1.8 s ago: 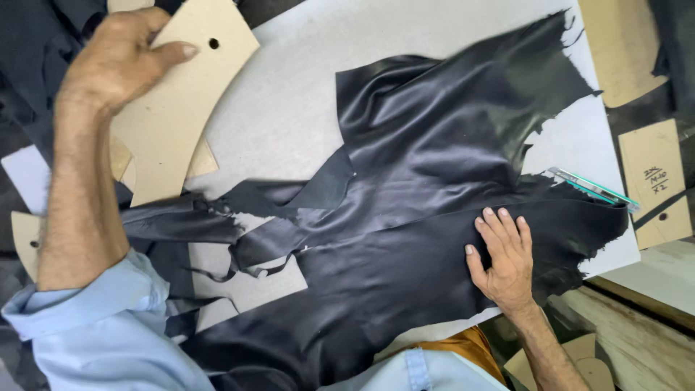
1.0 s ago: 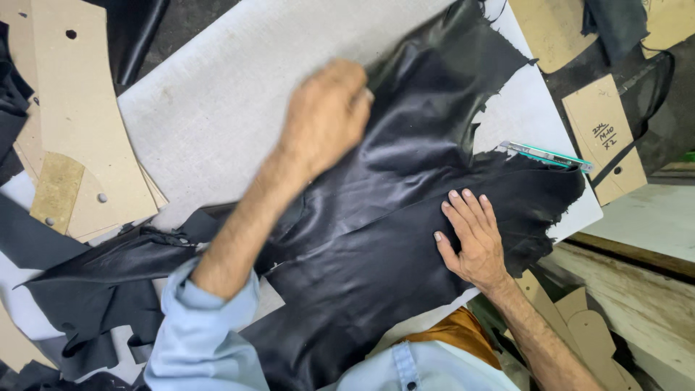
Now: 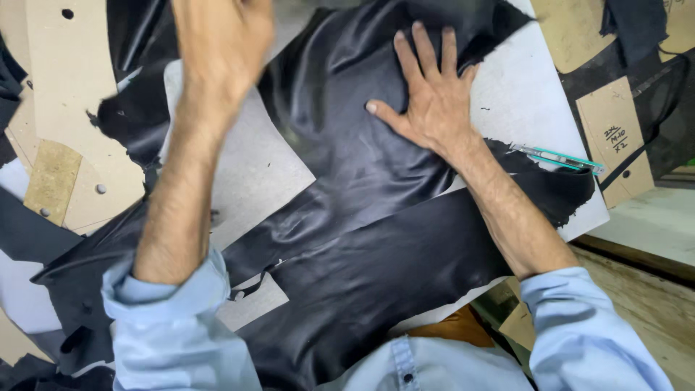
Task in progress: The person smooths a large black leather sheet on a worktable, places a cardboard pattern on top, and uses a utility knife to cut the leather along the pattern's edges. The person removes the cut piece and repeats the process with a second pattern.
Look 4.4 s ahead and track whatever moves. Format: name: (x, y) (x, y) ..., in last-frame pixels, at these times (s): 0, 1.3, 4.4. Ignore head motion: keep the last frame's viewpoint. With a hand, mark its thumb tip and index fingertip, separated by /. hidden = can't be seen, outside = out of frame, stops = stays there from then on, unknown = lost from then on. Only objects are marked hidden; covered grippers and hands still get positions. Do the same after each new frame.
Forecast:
ragged black leather offcut: (364, 125) (362, 116) (369, 68)
long black leather piece: (375, 272) (375, 272) (363, 254)
left hand: (283, 37)/outside (236, 229)/(220, 224) unknown
right hand: (372, 108)/(406, 44) (463, 31)/outside (454, 191)/(475, 145)

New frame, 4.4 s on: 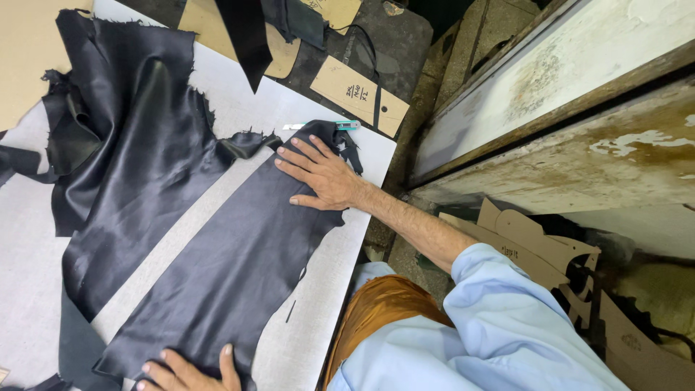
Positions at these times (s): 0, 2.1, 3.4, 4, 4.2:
long black leather piece: (212, 299) (193, 324) stops
long angular cardboard pattern: (24, 49) outside (310, 206) (243, 194) (240, 194)
narrow black leather strip: hidden hidden (374, 209) (312, 233) (304, 245)
right hand: (288, 202)/(273, 161) outside (433, 242)/(423, 227) (357, 247)/(348, 241) (355, 256)/(362, 242)

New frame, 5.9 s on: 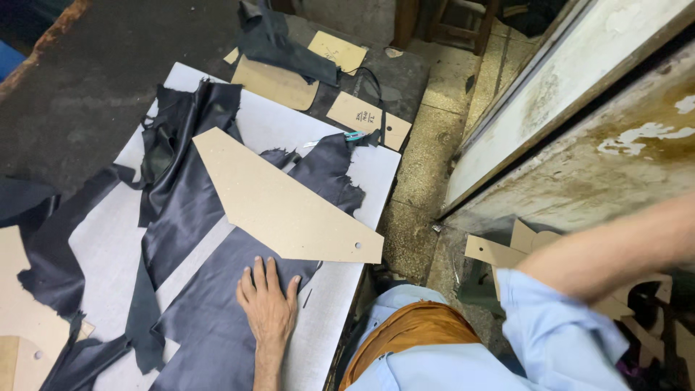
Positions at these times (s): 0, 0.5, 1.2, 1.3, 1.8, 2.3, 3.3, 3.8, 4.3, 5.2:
long angular cardboard pattern: (280, 203) (280, 203) (280, 203) (280, 203) (280, 203) (280, 203) (269, 208) (276, 211) (280, 214) (267, 262)
left hand: (296, 279)/(268, 261) (294, 279)/(264, 260) (305, 286)/(269, 261) (304, 286)/(269, 261) (297, 307)/(274, 273) (367, 332)/(323, 286) (340, 319)/(289, 307) (339, 320)/(290, 307) (344, 315)/(299, 299) (232, 384)/(213, 381)

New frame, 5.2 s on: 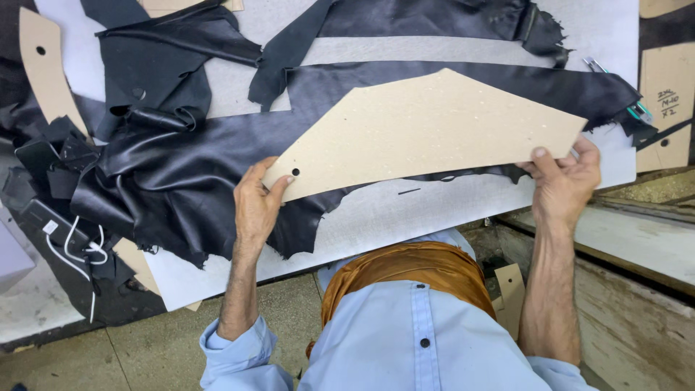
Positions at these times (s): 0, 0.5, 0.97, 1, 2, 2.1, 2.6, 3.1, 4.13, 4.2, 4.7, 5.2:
long angular cardboard pattern: (424, 128) (412, 131) (361, 142) (367, 133) (392, 163) (385, 134) (449, 144) (412, 125) (416, 111) (415, 107) (426, 108) (397, 98)
left hand: (290, 178)/(279, 158) (284, 177)/(275, 154) (281, 185)/(264, 158) (282, 185)/(264, 158) (306, 197)/(271, 174) (340, 216)/(306, 193) (302, 161)/(305, 144) (294, 99)/(278, 80) (271, 64)/(259, 37) (269, 62)/(259, 32) (275, 79)/(274, 57) (307, 75)/(297, 60)
right hand: (541, 146)/(563, 131) (504, 187)/(532, 175) (450, 249)/(501, 235) (467, 233)/(518, 215) (482, 175)/(487, 166) (494, 183)/(499, 176) (381, 221)/(376, 214) (475, 189)/(488, 173) (632, 203)/(635, 194) (623, 205)/(635, 197) (570, 197)/(620, 186) outside

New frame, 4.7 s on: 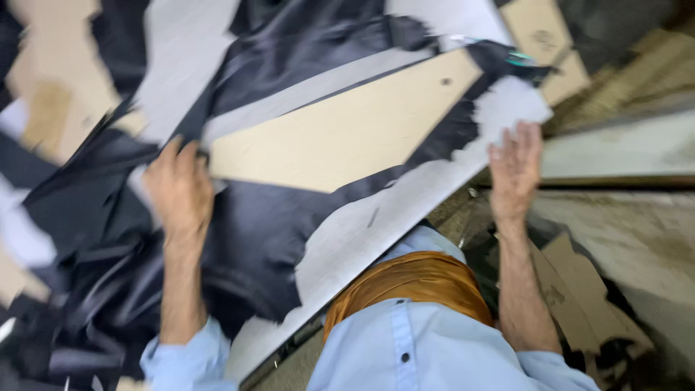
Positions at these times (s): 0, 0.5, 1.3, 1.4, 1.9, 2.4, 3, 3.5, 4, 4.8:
ragged black leather offcut: (299, 41) (299, 41) (299, 41) (299, 41) (299, 41) (299, 41) (299, 41) (299, 41) (299, 41) (287, 24)
long angular cardboard pattern: (347, 128) (326, 131) (331, 132) (332, 132) (333, 133) (332, 133) (348, 136) (339, 142) (335, 146) (336, 153)
teal utility knife: (513, 58) (513, 58) (513, 58) (513, 58) (513, 58) (513, 58) (513, 58) (513, 58) (494, 51) hidden
left hand: (203, 164)/(194, 147) (232, 148)/(216, 140) (226, 160)/(206, 149) (226, 162)/(207, 154) (225, 166)/(203, 153) (217, 173)/(201, 166) (245, 179)/(225, 170) (262, 185)/(224, 170) (299, 184)/(247, 164) (299, 186)/(247, 166)
right hand: (497, 151)/(534, 122) (676, 172)/outside (395, 167)/(411, 137) (394, 167)/(410, 138) (395, 167)/(411, 140) (397, 168)/(411, 141) (402, 169)/(416, 144) (481, 83)/(486, 59) (496, 72)/(499, 55) outside

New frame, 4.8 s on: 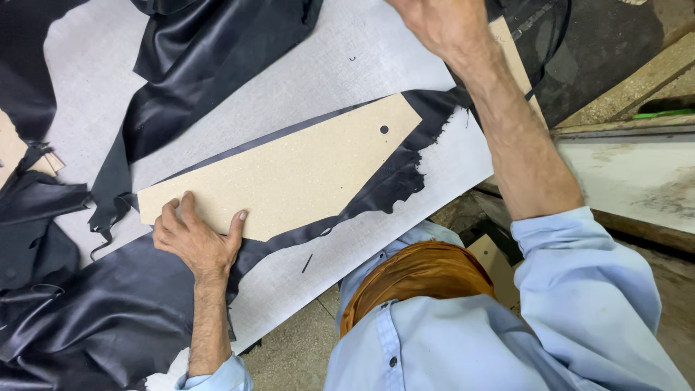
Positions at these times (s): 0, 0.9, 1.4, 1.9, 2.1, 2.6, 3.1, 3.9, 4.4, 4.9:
ragged black leather offcut: (212, 54) (220, 103) stops
long angular cardboard pattern: (288, 176) (284, 181) (235, 181) (299, 166) (297, 153) (300, 134) (327, 132) (272, 213) (231, 219) (227, 218)
teal utility knife: hidden (467, 121) (288, 256) (379, 145) (351, 144) (354, 101) (415, 90) (282, 149) (309, 185) (328, 160)
left hand: (246, 212)/(189, 193) (250, 215)/(191, 193) (248, 208)/(193, 194) (269, 198)/(204, 179) (269, 232)/(209, 218) (241, 267)/(187, 268) (298, 293)/(247, 273) (219, 277)/(227, 280) (198, 276)/(204, 284) (181, 286)/(128, 287)
right hand: (395, 19)/outside (414, 138)/(413, 113) (309, 248)/(279, 224) (380, 151)/(381, 127) (357, 167)/(353, 118) (365, 141)/(355, 88) (408, 120)/(417, 118) (304, 163)/(308, 145) (311, 192)/(305, 166) (330, 175)/(333, 139)

